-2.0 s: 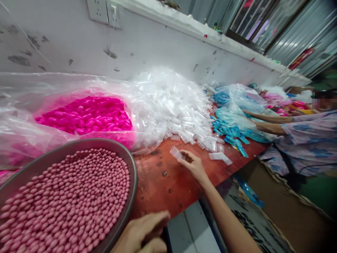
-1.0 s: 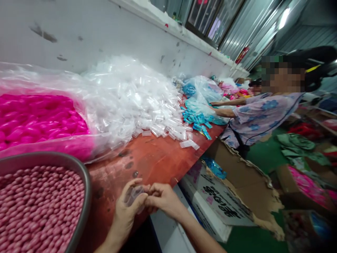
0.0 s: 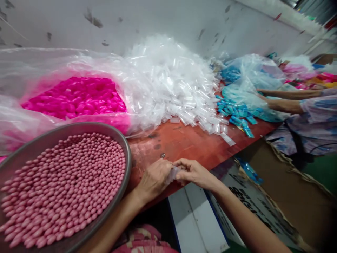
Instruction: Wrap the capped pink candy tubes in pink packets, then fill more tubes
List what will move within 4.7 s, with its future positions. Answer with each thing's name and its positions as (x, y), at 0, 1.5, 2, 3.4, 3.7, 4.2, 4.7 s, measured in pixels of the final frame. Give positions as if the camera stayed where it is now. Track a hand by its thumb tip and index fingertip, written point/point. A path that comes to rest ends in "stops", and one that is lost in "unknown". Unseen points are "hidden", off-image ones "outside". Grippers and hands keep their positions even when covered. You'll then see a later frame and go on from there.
clear plastic candy tube: (171, 176) (149, 189) hidden (9, 165) (16, 166) outside (11, 163)
clear plastic candy tube: (178, 172) (163, 206) hidden hidden hidden (71, 167) (71, 167)
clear plastic candy tube: hidden (157, 191) hidden hidden hidden hidden (41, 157)
left hand: (171, 175)/(175, 171) (131, 168)/(153, 162) outside/(100, 252) (14, 182)/(14, 178) (24, 177)/(26, 173) (3, 171)/(21, 162) (5, 169)/(24, 157)
right hand: (175, 173)/(173, 168) (150, 220)/(145, 186) (79, 161)/(83, 161) outside/(10, 168) outside/(6, 164) (9, 169)/outside (88, 89)/(88, 92)

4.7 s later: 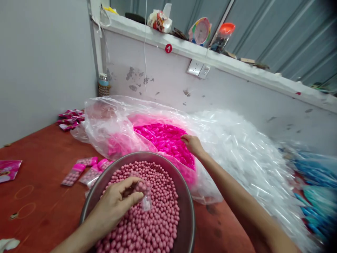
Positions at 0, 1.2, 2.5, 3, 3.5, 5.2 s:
clear plastic candy tube: (142, 186) (138, 176) (139, 184) (137, 189) (135, 183) hidden
bright pink tube cap: hidden hidden (147, 181) (144, 192) (143, 176) hidden
left hand: (142, 192)/(147, 183) (134, 180)/(138, 173) (130, 192)/(138, 190) (132, 200)/(133, 212) (127, 192)/(134, 178) unknown
right hand: (182, 139)/(178, 139) (165, 131)/(166, 128) (141, 193)/(127, 179) (140, 204)/(123, 191) (149, 185)/(140, 178) (178, 144)/(176, 144)

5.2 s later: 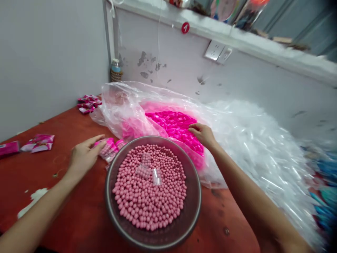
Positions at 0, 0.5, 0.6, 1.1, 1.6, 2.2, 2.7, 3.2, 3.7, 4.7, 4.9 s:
clear plastic candy tube: (157, 176) (156, 172) (157, 169) (157, 173) (156, 179) (162, 182) (154, 172) (151, 170) (143, 174) (148, 179) (151, 178)
bright pink tube cap: hidden hidden hidden hidden hidden hidden hidden (194, 134) (155, 173) (153, 179) (157, 175)
right hand: (189, 131)/(187, 131) (154, 179)/(157, 169) (157, 173)/(158, 165) (150, 198)/(149, 200) (159, 191)/(158, 174) (172, 197)/(172, 191) (191, 130)/(188, 129) (192, 134)/(190, 136) (161, 172)/(156, 165) (163, 182)/(154, 173) (164, 180)/(156, 169)

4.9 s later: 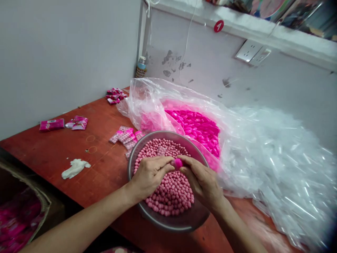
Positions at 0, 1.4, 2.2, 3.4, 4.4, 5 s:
clear plastic candy tube: (172, 164) (169, 168) (122, 139) (118, 154) stops
clear plastic candy tube: hidden hidden (162, 158) (173, 174) (172, 169) (169, 164)
bright pink tube cap: (178, 163) (176, 167) (126, 133) (125, 156) stops
left hand: (174, 166)/(181, 160) (171, 168)/(178, 163) (126, 135)/(128, 130) (177, 176)/(183, 167) (171, 169)/(176, 161) (171, 162)/(173, 158)
right hand: (183, 169)/(177, 158) (177, 166)/(170, 162) (162, 168)/(163, 167) (182, 178)/(178, 172) (188, 179)/(188, 177) (178, 120)/(176, 118)

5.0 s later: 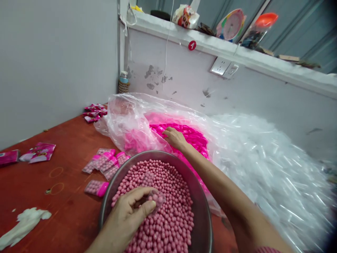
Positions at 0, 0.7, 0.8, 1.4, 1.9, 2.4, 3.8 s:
clear plastic candy tube: (155, 200) (151, 210) (149, 213) (148, 214) (149, 223) (153, 222) (156, 236)
bright pink tube cap: hidden (166, 179) (165, 181) (157, 197) (160, 214) (163, 215) (167, 221)
left hand: (156, 201)/(159, 191) (153, 205)/(157, 195) (152, 206)/(157, 194) (150, 211)/(154, 200) (153, 221)/(163, 207) (157, 221)/(166, 214) (160, 226)/(170, 209)
right hand: (164, 137)/(162, 134) (169, 184)/(164, 174) (167, 186)/(164, 176) (159, 203)/(157, 190) (166, 223)/(161, 213) (171, 224)/(162, 214) (169, 219)/(161, 212)

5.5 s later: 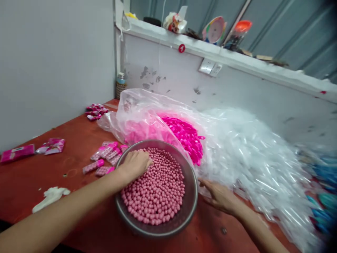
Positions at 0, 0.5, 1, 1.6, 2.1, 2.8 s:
clear plastic candy tube: (150, 162) (148, 161) (155, 155) (163, 168) (156, 171) (154, 177)
bright pink tube cap: hidden hidden hidden (175, 157) (164, 178) (158, 171)
left hand: (150, 160)/(145, 162) (153, 167)/(149, 164) (163, 162)/(159, 158) (165, 175)/(167, 174) (157, 176)/(161, 175) (157, 180)/(159, 182)
right hand: (203, 195)/(196, 183) (188, 148)/(186, 147) (188, 143)/(185, 143) (181, 165)/(176, 155) (173, 183)/(166, 179) (164, 179)/(158, 175)

